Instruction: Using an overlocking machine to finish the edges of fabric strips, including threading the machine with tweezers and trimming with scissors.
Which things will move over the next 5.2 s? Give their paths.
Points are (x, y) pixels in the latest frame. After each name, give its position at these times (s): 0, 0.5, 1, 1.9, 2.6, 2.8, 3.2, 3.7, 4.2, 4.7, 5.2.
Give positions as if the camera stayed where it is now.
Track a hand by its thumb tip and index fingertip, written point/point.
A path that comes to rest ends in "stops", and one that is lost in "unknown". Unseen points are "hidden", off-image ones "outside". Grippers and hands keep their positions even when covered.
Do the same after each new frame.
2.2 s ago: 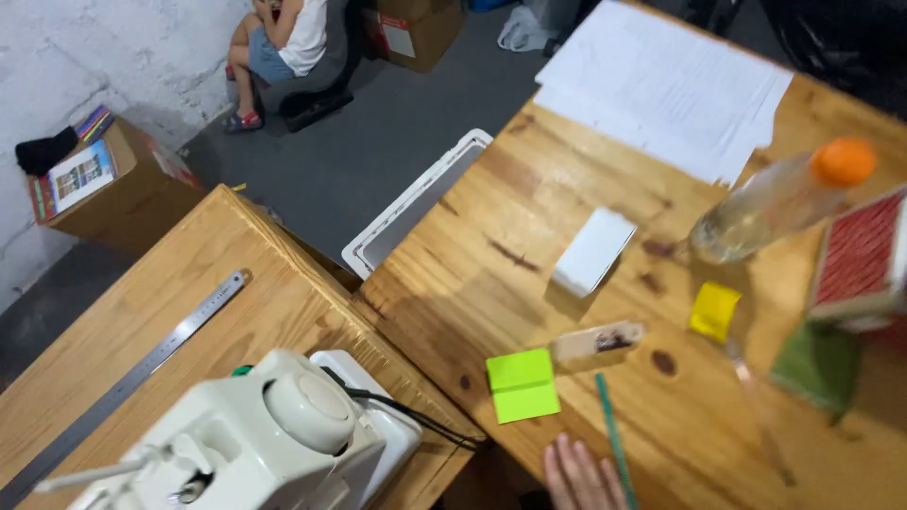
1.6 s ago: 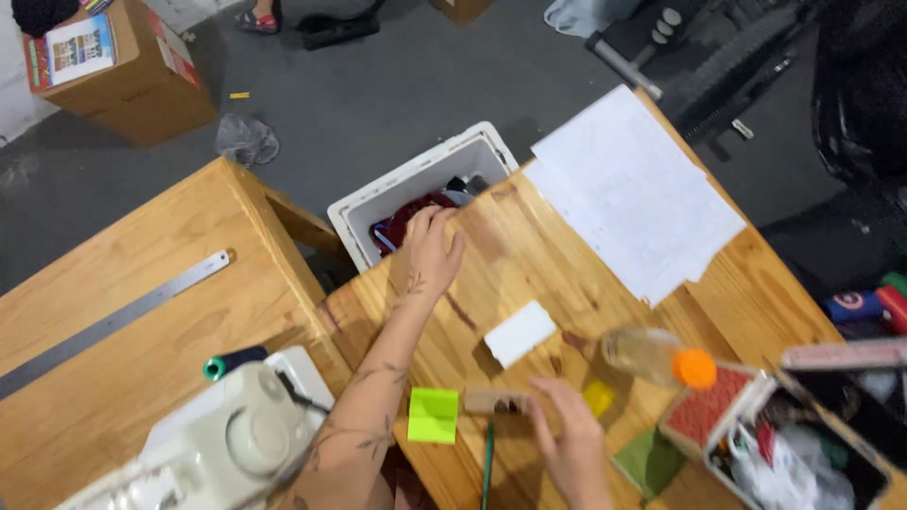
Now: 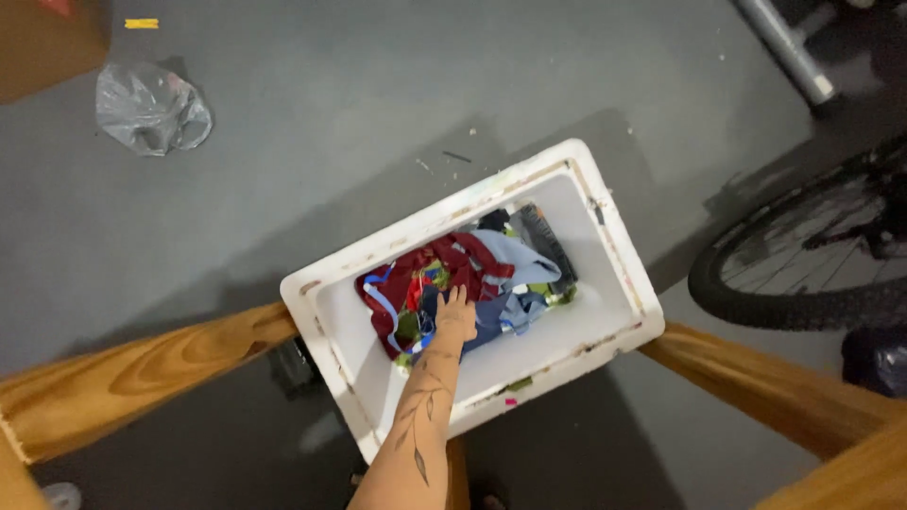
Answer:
small navy fabric piece: (479, 320) (478, 315) (494, 310) hidden hidden hidden hidden outside outside outside outside
left hand: (471, 317)/(470, 303) (463, 320)/(466, 311) (483, 300)/(466, 287) unknown

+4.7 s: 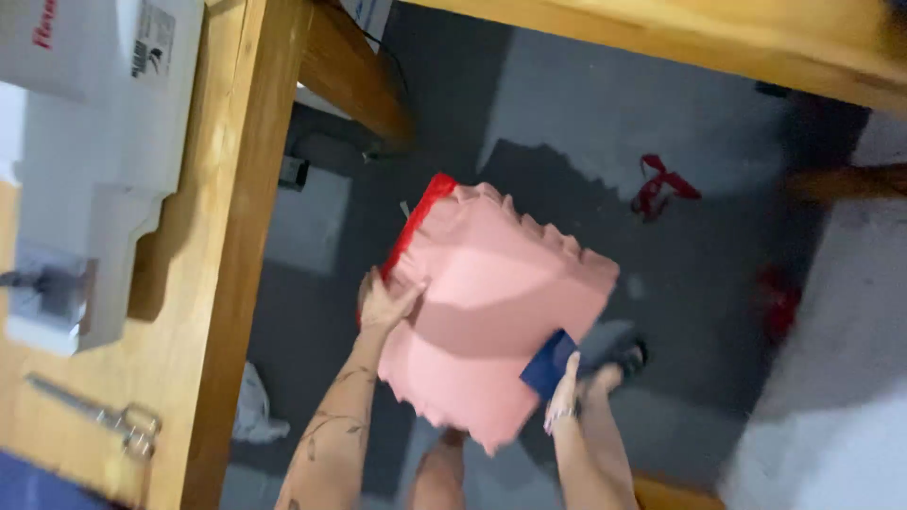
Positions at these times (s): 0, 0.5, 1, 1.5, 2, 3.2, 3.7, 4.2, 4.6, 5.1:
small navy fabric piece: (548, 364) (541, 367) (621, 419) (764, 428) (740, 428) outside outside outside outside outside
stool with pink ruffled cushion: (489, 312) (497, 309) (687, 337) (865, 378) (826, 360) outside hidden hidden hidden hidden
left hand: (423, 288)/(374, 270) (426, 284)/(411, 287) (705, 288)/(686, 235) (863, 301)/(819, 275) (807, 288)/(789, 243) outside outside outside outside outside
right hand: (579, 354)/(566, 367) (559, 354)/(571, 365) (644, 422)/(624, 406) (785, 433)/(758, 428) (764, 429)/(726, 449) outside outside outside outside outside

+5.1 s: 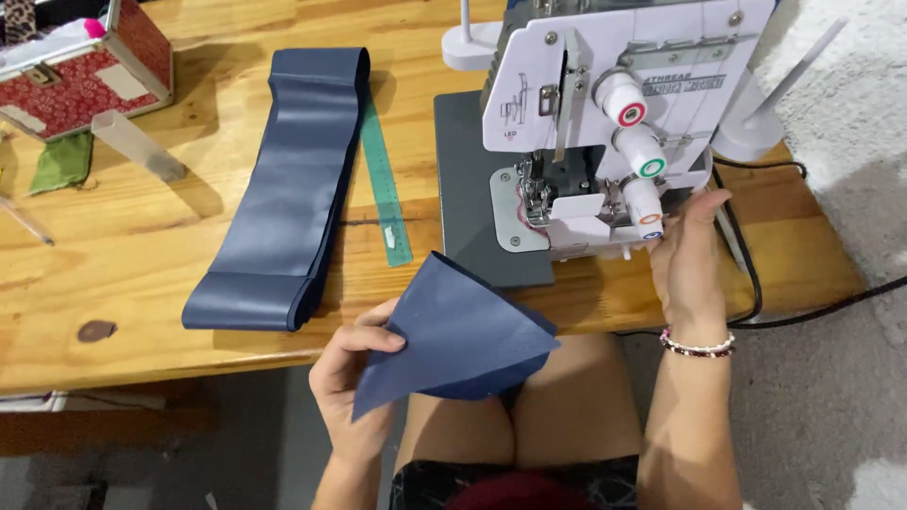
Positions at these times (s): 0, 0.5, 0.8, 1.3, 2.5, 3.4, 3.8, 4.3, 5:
small navy fabric piece: (456, 340) (504, 416) (550, 421) (531, 442) (573, 372) (507, 296) (495, 286) (494, 272) (494, 255)
left hand: (402, 360)/(396, 349) (478, 388)/(468, 386) (545, 431)/(543, 394) (565, 268)/(561, 257) (444, 272)/(439, 253) (477, 273)/(508, 256) (481, 280)/(498, 255) (476, 262)/(500, 245) (473, 252)/(498, 238)
right hand: (730, 197)/(674, 142) (698, 268)/(740, 220) (566, 401)/(562, 372) (624, 437)/(620, 424) (663, 361)/(702, 371) (586, 353)/(584, 340) (596, 252)/(613, 256) (556, 227)/(575, 230) (605, 276)/(596, 287)

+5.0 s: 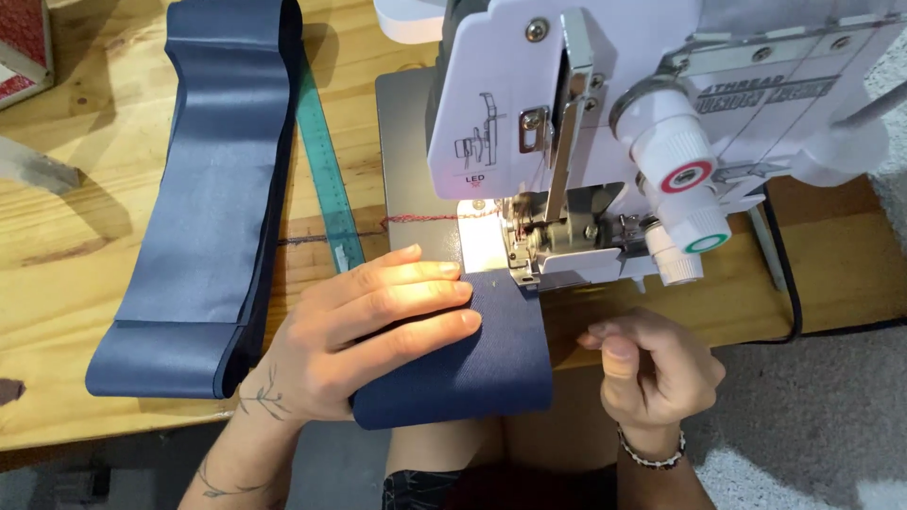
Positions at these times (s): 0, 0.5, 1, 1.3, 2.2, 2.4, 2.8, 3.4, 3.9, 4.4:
small navy fabric piece: (465, 354) (466, 332) (453, 311) (458, 302) (445, 291) (447, 282) (442, 266) (432, 242) (420, 221) (415, 201)
left hand: (434, 357)/(471, 319) (432, 345)/(469, 288) (308, 339)/(394, 246) (376, 414)/(445, 383) (531, 491)/(516, 379) (540, 484)/(514, 366) (539, 470)/(508, 336) (532, 451)/(501, 299) (525, 431)/(493, 264) (525, 411)/(491, 243)

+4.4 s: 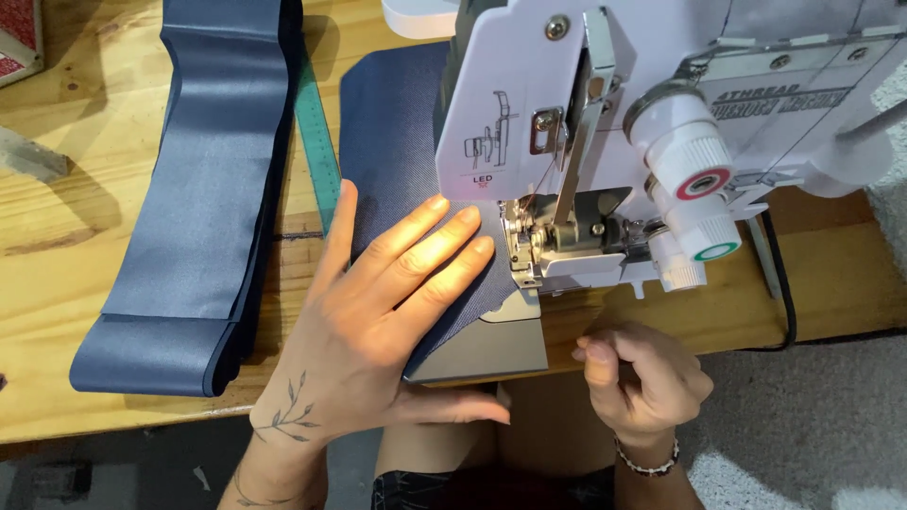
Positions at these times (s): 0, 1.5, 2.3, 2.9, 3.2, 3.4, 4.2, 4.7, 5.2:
small navy fabric piece: (411, 201) (434, 257) (435, 255) (435, 262) (433, 263) (432, 265) (438, 251) (434, 235) (427, 212)
left hand: (517, 417)/(488, 247) (524, 491)/(494, 278) (528, 480)/(496, 275) (526, 479)/(491, 276) (527, 481)/(491, 275) (539, 492)/(490, 268) (532, 482)/(492, 296) (535, 465)/(496, 309) (534, 445)/(489, 279)

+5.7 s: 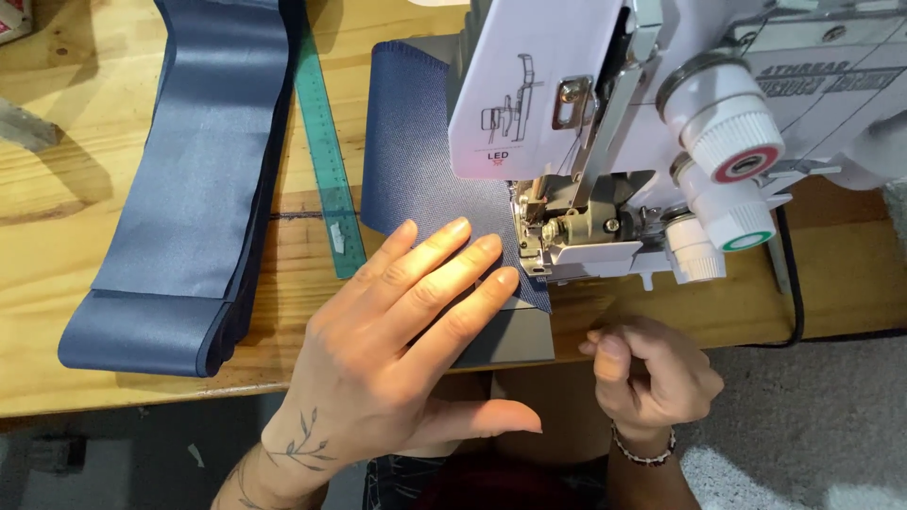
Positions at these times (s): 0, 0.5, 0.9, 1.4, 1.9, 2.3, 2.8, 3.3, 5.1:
small navy fabric piece: (432, 177) (430, 177) (427, 176) (423, 153) (419, 147) (412, 154) (409, 158) (399, 174) hidden
left hand: (551, 423)/(510, 277) (543, 438)/(507, 276) (540, 423)/(504, 276) (534, 413)/(502, 254) (535, 429)/(504, 256) (495, 266)/(491, 220) (540, 224)/(525, 235) (530, 238)/(517, 256) outside
right hand: (615, 328)/(606, 337) (615, 328)/(604, 333) (615, 329)/(605, 332) (615, 329)/(605, 335) (615, 329)/(605, 339) (682, 324)/(662, 324) (727, 277)/(753, 251) (803, 228)/(791, 182) (400, 199)/(395, 197)

